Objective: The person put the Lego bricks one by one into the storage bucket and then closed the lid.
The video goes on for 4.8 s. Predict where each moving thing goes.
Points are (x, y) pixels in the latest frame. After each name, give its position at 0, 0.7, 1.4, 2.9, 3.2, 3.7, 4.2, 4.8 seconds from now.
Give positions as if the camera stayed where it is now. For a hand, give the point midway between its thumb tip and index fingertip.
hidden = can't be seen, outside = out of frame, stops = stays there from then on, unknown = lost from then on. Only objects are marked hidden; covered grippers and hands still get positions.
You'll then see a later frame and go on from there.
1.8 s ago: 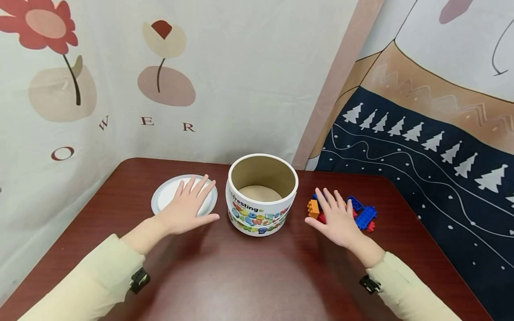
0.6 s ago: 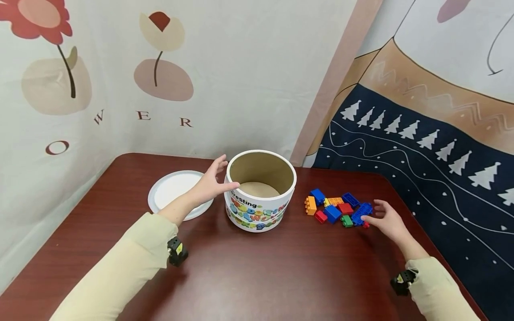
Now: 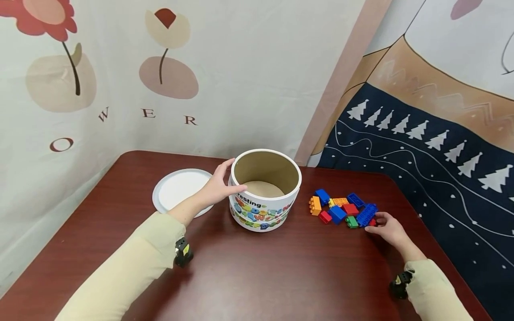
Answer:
small red brick: (373, 223) (376, 221) (358, 197) (283, 166) (282, 167) hidden hidden hidden
right hand: (365, 221) (367, 223) (350, 195) (276, 165) (278, 162) (294, 160) (327, 180) (349, 198)

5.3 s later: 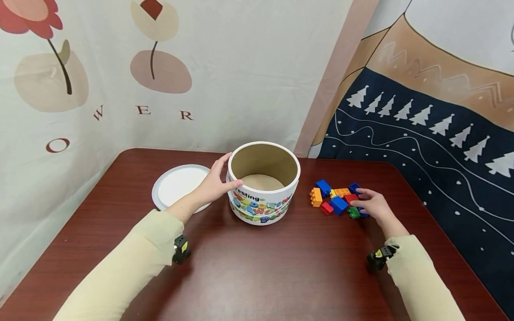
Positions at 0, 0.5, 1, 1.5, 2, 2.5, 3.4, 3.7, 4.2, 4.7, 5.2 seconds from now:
large red brick: (350, 199) (349, 199) (353, 197) (353, 188) (344, 175) (324, 161) (267, 189) hidden hidden hidden hidden
right hand: (347, 196) (343, 201) (348, 197) (347, 188) (338, 173) (318, 157) (280, 157) (299, 157) (331, 181) (336, 195) (330, 204)

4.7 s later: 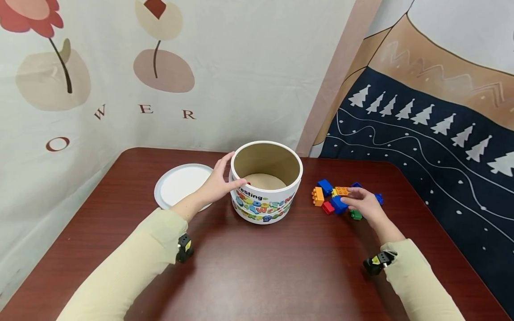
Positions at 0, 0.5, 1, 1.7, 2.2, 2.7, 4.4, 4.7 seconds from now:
large blue brick: (339, 204) (339, 203) (340, 201) (343, 190) (340, 179) (325, 165) (267, 188) hidden
right hand: (338, 194) (332, 203) (334, 197) (337, 186) (336, 174) (320, 159) (333, 166) (349, 180)

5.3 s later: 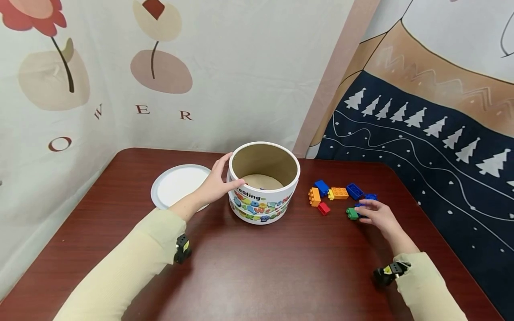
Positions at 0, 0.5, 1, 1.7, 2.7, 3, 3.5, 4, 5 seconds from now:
green brick: (352, 213) (347, 212) (346, 212) (345, 203) (330, 173) (316, 166) (291, 162) hidden hidden
right hand: (351, 205) (342, 212) (342, 214) (340, 202) (325, 172) (312, 164) (287, 162) (285, 160) (318, 198)

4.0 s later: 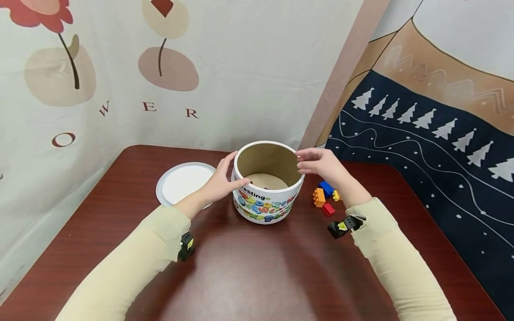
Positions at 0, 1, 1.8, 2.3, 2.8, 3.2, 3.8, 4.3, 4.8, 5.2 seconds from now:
narrow red brick: (328, 210) (328, 210) (327, 208) (331, 204) (338, 191) (337, 182) (327, 169) (311, 157) (293, 157) hidden
right hand: (291, 159) (323, 199) (322, 210) (326, 202) (333, 190) (331, 180) (322, 166) (306, 155) (289, 156) (300, 156)

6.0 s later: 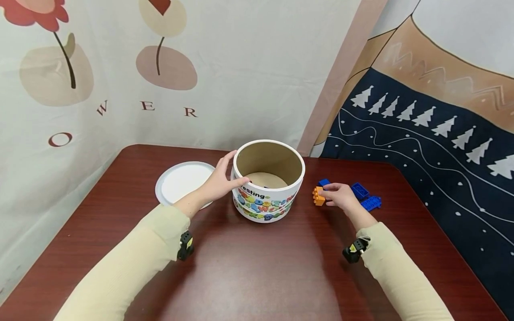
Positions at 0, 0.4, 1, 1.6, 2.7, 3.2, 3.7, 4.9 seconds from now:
orange brick: (319, 196) (318, 196) (315, 196) (315, 191) (324, 167) (316, 156) (294, 151) (271, 179)
right hand: (315, 190) (314, 194) (311, 195) (312, 188) (322, 164) (314, 152) (292, 147) (312, 151)

